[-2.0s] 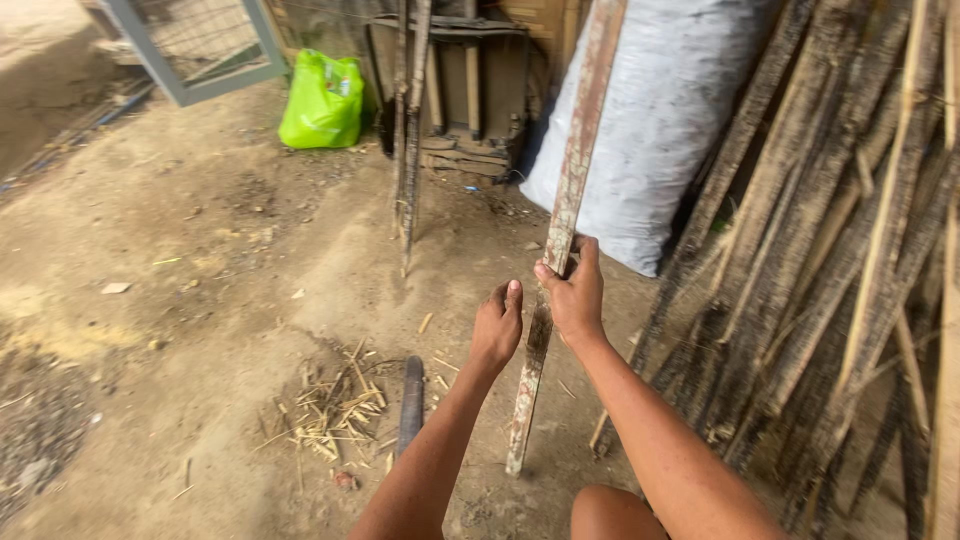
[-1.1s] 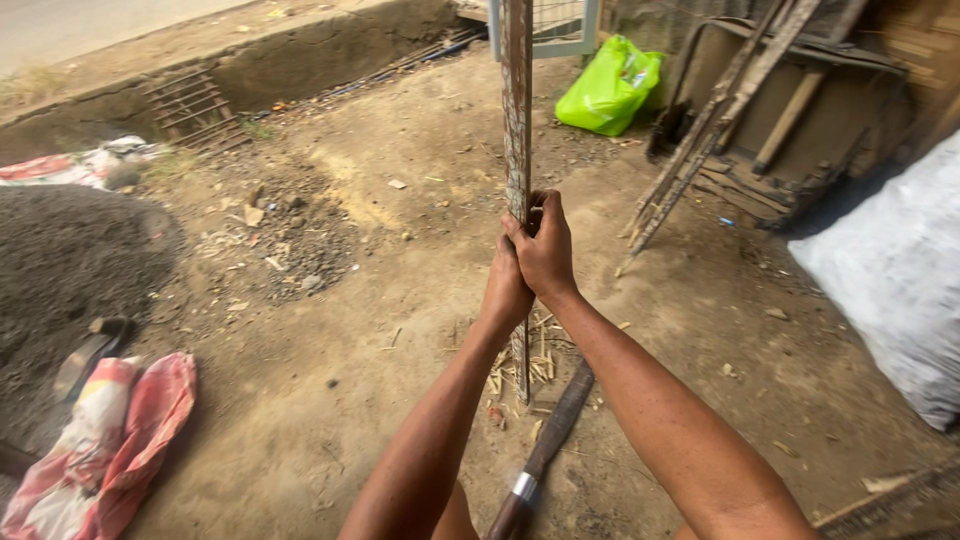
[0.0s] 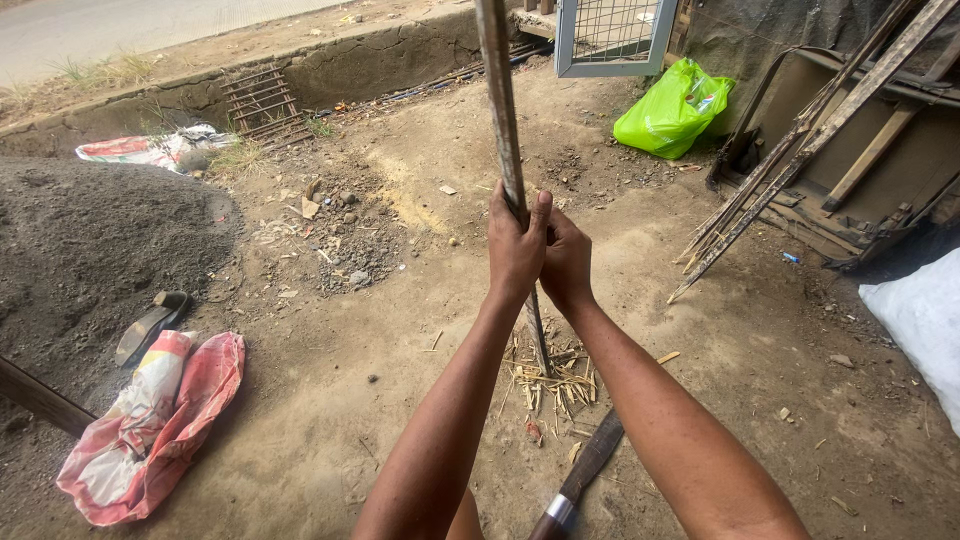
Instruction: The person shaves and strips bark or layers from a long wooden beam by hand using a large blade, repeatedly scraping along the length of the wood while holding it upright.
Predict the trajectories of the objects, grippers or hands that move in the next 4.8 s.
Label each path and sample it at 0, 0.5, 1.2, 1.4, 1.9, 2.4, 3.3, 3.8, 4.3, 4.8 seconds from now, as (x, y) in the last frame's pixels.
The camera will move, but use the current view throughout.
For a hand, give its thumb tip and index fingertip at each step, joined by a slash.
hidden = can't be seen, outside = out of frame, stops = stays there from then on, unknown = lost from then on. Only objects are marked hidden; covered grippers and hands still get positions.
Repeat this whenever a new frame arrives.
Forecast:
long weathered wooden slat: (511, 180) (487, 209) (513, 286) (507, 293) (460, 234) (450, 218) (460, 213) (471, 198) (481, 221) (491, 229)
machete with wooden handle: (579, 478) (579, 478) (596, 482) (599, 484) (614, 453) (570, 412) (574, 428) (543, 392) (522, 401) (516, 423)
left hand: (542, 203)/(505, 184) (499, 225)/(500, 220) (498, 221)/(502, 225) (486, 227)/(486, 225) (471, 232)/(465, 219) (473, 241)/(475, 224) (479, 229)/(481, 211) (468, 170)/(474, 155) (479, 191)/(489, 179) (498, 211)/(506, 200)
right hand: (521, 230)/(525, 224) (543, 473)/(550, 458) outside/(549, 514) outside/(555, 524) (573, 491)/(597, 476) (560, 453)/(569, 452) (570, 471)/(579, 453) (539, 434)/(554, 430) (513, 443)/(519, 446) (505, 464)/(525, 467)

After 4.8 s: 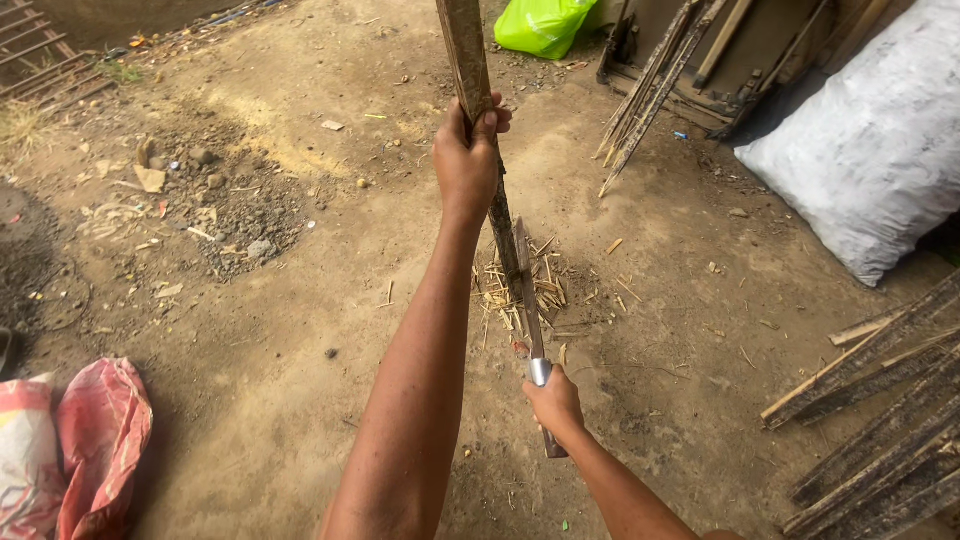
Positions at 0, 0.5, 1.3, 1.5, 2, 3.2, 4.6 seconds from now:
long weathered wooden slat: (483, 135) (473, 139) (466, 127) (458, 122) (474, 126) (456, 131) (467, 130)
machete with wooden handle: (535, 337) (541, 334) (543, 322) (579, 261) (537, 329) (580, 267) (529, 357)
left hand: (490, 110)/(493, 95) (474, 115)/(477, 98) (470, 113)/(473, 96) (468, 109)/(469, 96) (482, 113)/(484, 98) (467, 123)/(470, 107) (479, 129)/(482, 113)
right hand: (528, 381)/(545, 376) (534, 380)/(541, 380) (533, 370)/(539, 365) (545, 332)/(558, 326) (525, 371)/(529, 373) (537, 341)/(549, 340) (513, 413)/(523, 423)

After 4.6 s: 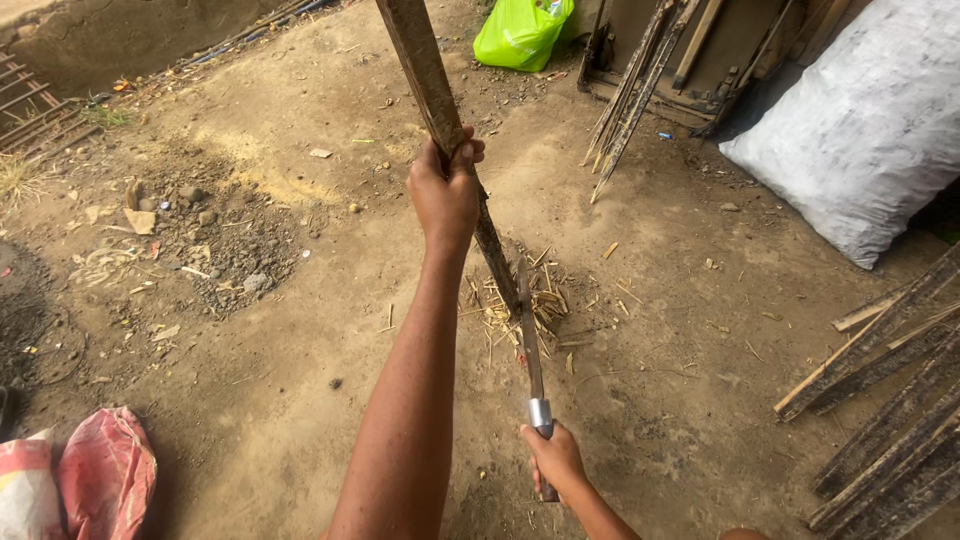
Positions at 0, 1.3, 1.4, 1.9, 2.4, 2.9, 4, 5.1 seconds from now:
long weathered wooden slat: (454, 150) (439, 145) (437, 150) (440, 147) (438, 149) (433, 153) (421, 167) (432, 155)
machete with wooden handle: (534, 372) (543, 384) (550, 380) (535, 407) (561, 351) (543, 416) (543, 383) (572, 338)
left hand: (466, 149)/(468, 133) (450, 150)/(450, 131) (449, 148)/(448, 132) (457, 144)/(456, 129) (453, 149)/(453, 131) (446, 158)/(448, 143) (440, 184)/(438, 176) (450, 166)/(462, 179)
right hand: (522, 431)/(533, 440) (536, 445)/(543, 452) (540, 437)/(546, 442) (523, 452)/(533, 458) (546, 416)/(554, 421) (540, 478)/(551, 486) (539, 422)/(553, 449) (551, 404)/(559, 421)

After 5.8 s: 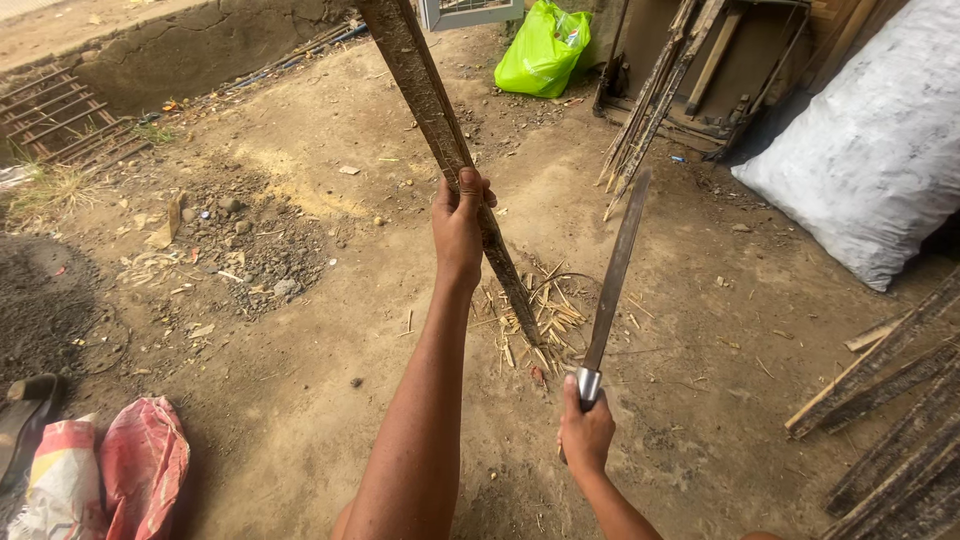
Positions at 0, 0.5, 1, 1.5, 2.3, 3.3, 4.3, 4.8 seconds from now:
long weathered wooden slat: (458, 171) (465, 164) (467, 163) (476, 160) (496, 208) (503, 196) (480, 189) (478, 189)
machete with wooden handle: (603, 322) (550, 376) (552, 405) (581, 326) (553, 391) (548, 404) (543, 396) (597, 336)
left hand: (469, 173)/(483, 189) (475, 170)/(487, 186) (479, 163)/(489, 179) (485, 153)/(495, 168) (491, 173)/(503, 186) (501, 159)/(512, 168) (478, 160)/(491, 163) (474, 160)/(486, 166)
right hand: (564, 385)/(562, 411) (540, 407)/(547, 433) (544, 445)/(552, 470) (563, 374)/(564, 402) (541, 428)/(548, 455) (534, 446)/(540, 471) (528, 436)/(536, 461) (549, 386)/(548, 407)

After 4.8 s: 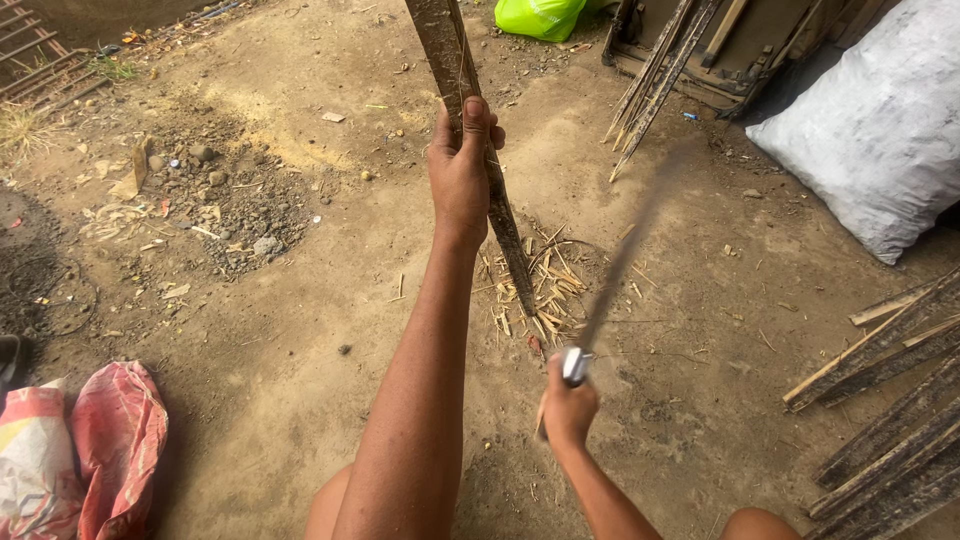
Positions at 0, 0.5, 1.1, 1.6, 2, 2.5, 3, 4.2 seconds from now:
long weathered wooden slat: (478, 141) (472, 143) (473, 137) (473, 138) (475, 144) (482, 143) (450, 140) (477, 138)
machete with wooden handle: (600, 307) (554, 345) (538, 357) (549, 352) (601, 298) (554, 356) (538, 376) (548, 387)
left hand: (475, 105)/(488, 113) (469, 107)/(481, 119) (475, 112)/(485, 124) (475, 120)/(487, 133) (477, 119)/(488, 130) (479, 111)/(491, 119) (444, 118)/(460, 127) (480, 120)/(487, 122)
right hand: (548, 359)/(545, 380) (538, 383)/(548, 406) (525, 404)/(533, 426) (539, 389)/(547, 409) (546, 373)/(547, 392) (537, 403)/(545, 412) (518, 426)/(525, 444) (539, 445)/(549, 455)

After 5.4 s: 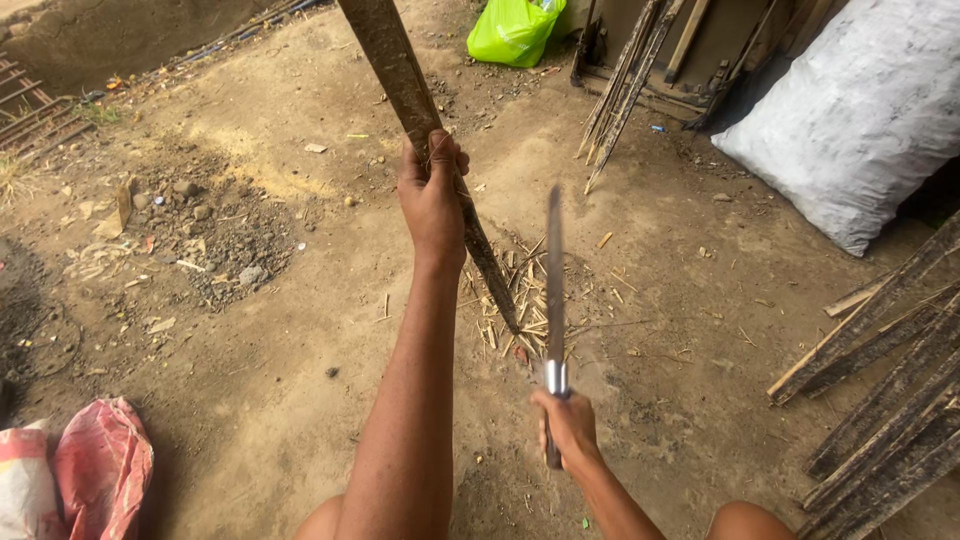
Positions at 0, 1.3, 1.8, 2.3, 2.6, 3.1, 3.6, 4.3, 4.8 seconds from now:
long weathered wooden slat: (439, 158) (392, 161) (409, 171) (381, 184) (397, 207) (419, 229) (428, 204) (389, 220) (334, 236)
machete with wooden handle: (555, 330) (548, 367) (552, 365) (539, 420) (545, 409) (563, 361) (537, 423) (542, 436) (541, 430)
left hand: (441, 137)/(448, 139) (377, 163)/(420, 182) (390, 156)/(428, 177) (362, 174)/(402, 189) (370, 185)/(412, 201) (388, 196)/(423, 210) (414, 188)/(445, 207) (355, 205)/(398, 215) (310, 232)/(337, 219)
right hand: (533, 399)/(539, 406) (523, 439)/(528, 438) (530, 440)/(536, 442) (540, 494)/(544, 501) (539, 471)/(552, 466) (544, 410)/(549, 430) (524, 451)/(534, 472) (535, 472)/(550, 498) (535, 471)/(547, 491)

